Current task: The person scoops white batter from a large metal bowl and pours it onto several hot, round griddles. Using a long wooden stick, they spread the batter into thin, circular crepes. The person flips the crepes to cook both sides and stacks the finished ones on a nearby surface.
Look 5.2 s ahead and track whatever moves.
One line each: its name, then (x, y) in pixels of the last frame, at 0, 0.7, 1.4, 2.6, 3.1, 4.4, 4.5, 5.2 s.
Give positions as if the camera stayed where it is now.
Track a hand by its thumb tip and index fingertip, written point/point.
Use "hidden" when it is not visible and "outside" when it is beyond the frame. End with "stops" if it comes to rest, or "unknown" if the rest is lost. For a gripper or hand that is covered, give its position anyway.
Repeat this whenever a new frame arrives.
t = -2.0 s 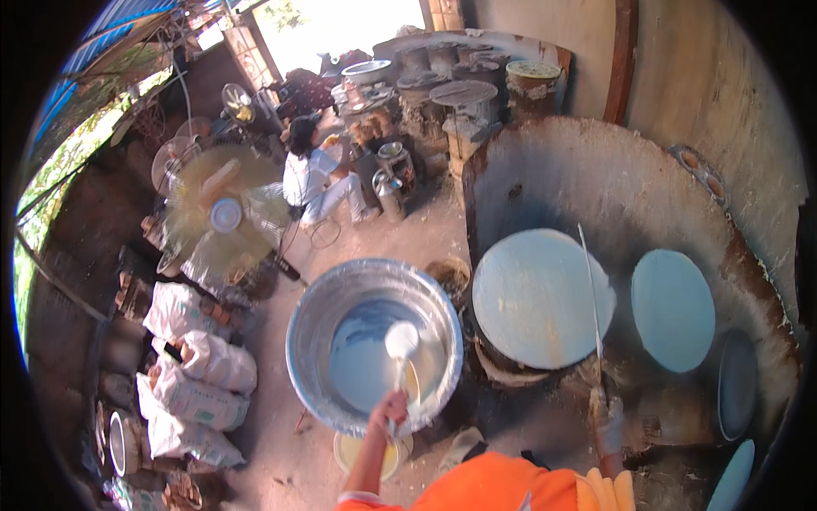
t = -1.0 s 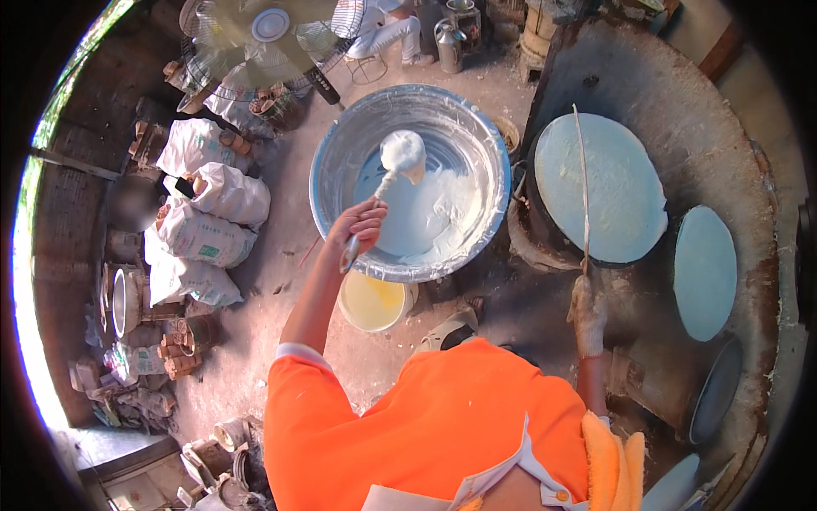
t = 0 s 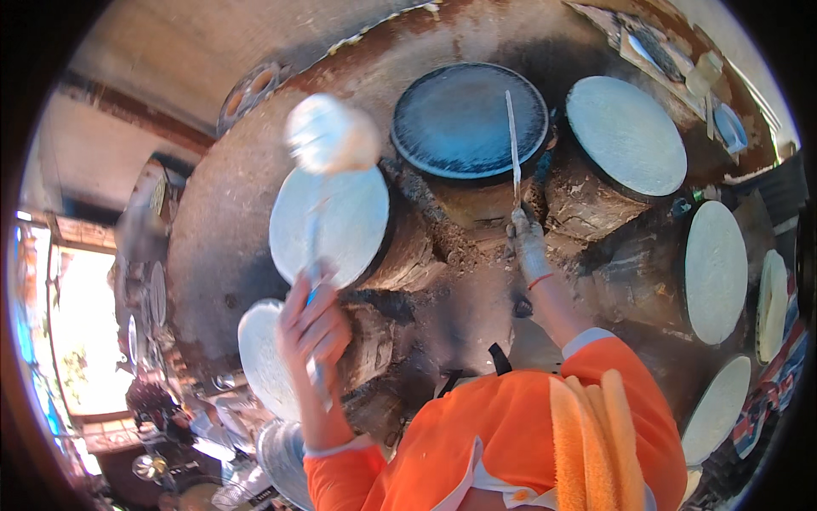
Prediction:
metal ladle: (317, 230) (478, 100) (382, 124) (397, 103) (388, 159) (317, 196) (325, 228) (382, 222)
long flat spreading stick: (514, 160) (527, 125) (464, 108) (472, 103) (448, 129) (406, 168) (431, 170) (497, 172)
left hand: (296, 274)/(320, 269) (470, 125)/(463, 121) (383, 153)/(394, 158) (402, 119)/(405, 132) (392, 206)/(379, 191) (322, 228)/(330, 214) (337, 265)/(340, 251) (389, 260)/(395, 243)
right hand: (513, 213)/(509, 216) (520, 174)/(518, 167) (488, 149)/(491, 136) (504, 135)/(498, 125) (500, 153)/(487, 140) (413, 212)/(411, 216) (439, 216)/(435, 214) (527, 230)/(521, 243)

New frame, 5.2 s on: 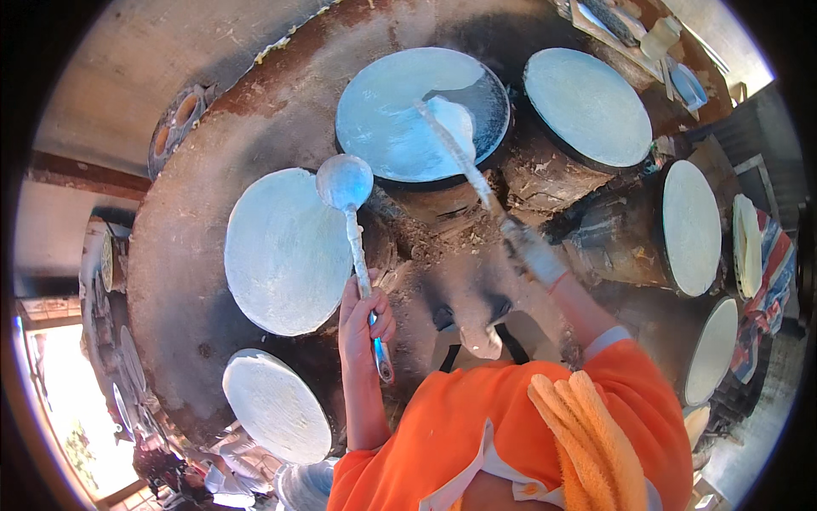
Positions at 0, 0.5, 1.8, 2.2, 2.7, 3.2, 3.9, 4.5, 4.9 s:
metal ladle: (356, 249) (426, 204) (423, 144) (433, 113) (393, 129) (371, 177) outside (367, 489) (361, 502)
long flat spreading stick: (467, 169) (473, 171) (463, 144) (473, 133) (446, 146) (483, 157) (439, 202) (294, 398) (299, 437)
left hand: (373, 292)/(374, 271) (428, 258)/(418, 231) (403, 196)/(416, 184) (405, 151)/(416, 149) (393, 154)/(392, 162) (359, 210)/(383, 194) outside (389, 478)/(383, 480) (343, 447)/(325, 440)
right hand: (508, 228)/(502, 241) (519, 215)/(517, 221) (490, 189)/(487, 192) (505, 164)/(497, 153) (486, 188)/(475, 188) (500, 187)/(490, 191) (477, 240)/(470, 238) (355, 405)/(343, 392) (354, 437)/(343, 429)

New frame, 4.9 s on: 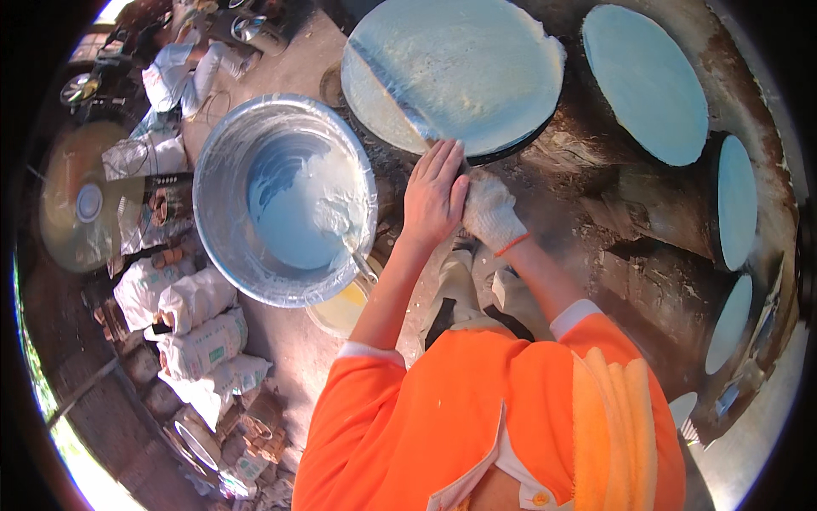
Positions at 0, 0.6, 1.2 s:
long flat spreading stick: (402, 109) (485, 198) (653, 400)
left hand: (458, 184)/(454, 154) (470, 269)/(471, 245) (629, 410)/(624, 406)
right hand: (451, 190)/(453, 170) (501, 266)/(498, 258) (584, 448)/(579, 460)

